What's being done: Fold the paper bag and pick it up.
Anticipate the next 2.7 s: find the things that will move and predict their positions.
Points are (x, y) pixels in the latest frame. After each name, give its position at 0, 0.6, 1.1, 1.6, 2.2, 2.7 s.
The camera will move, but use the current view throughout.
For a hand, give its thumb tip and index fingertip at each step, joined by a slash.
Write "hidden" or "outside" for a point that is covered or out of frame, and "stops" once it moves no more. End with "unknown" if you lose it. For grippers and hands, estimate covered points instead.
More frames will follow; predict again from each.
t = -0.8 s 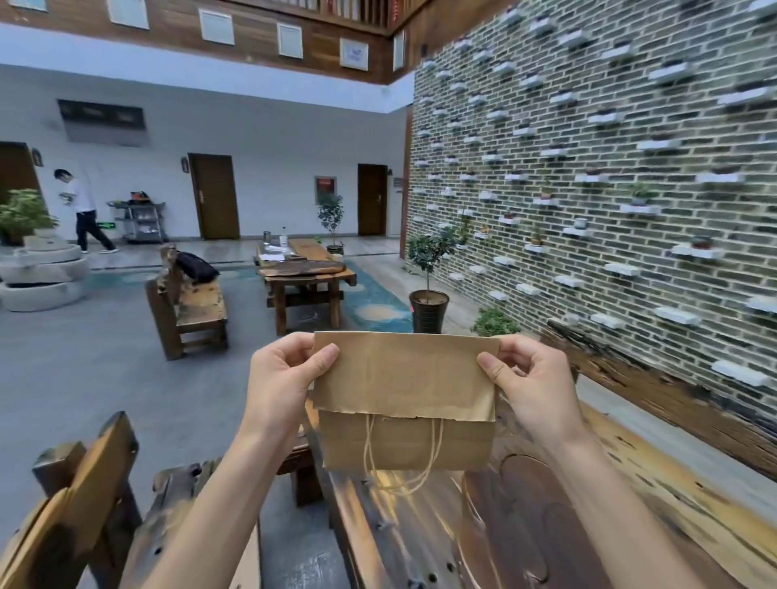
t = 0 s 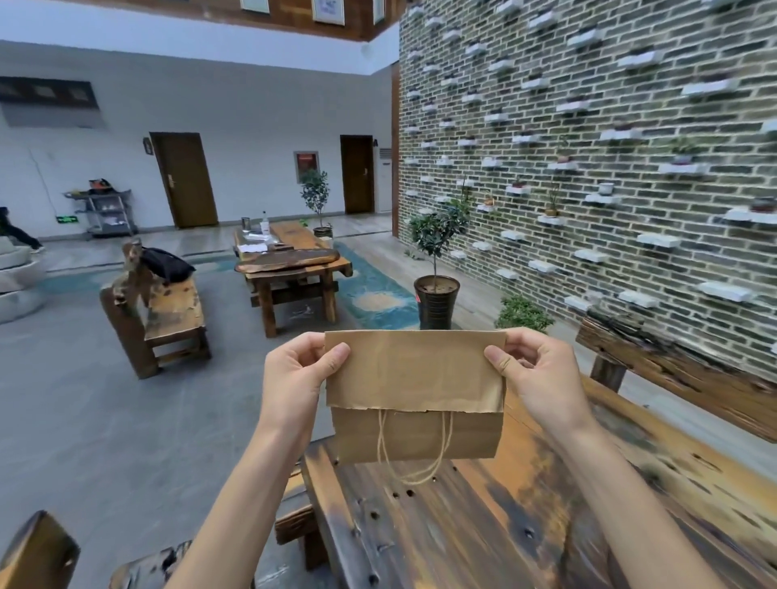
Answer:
brown paper bag with twine handles: (415, 396) (441, 350) (442, 387) (445, 436) (447, 451) (449, 454)
left hand: (346, 347)/(350, 345) (413, 317)/(403, 329) (429, 369)/(419, 362) (431, 420)/(429, 409) (441, 440)/(444, 442) (441, 440)/(444, 434)
right hand: (486, 349)/(484, 342) (489, 341)/(489, 339) (477, 398)/(477, 395) (471, 459)/(473, 453) (458, 464)/(462, 459) (468, 474)/(469, 474)

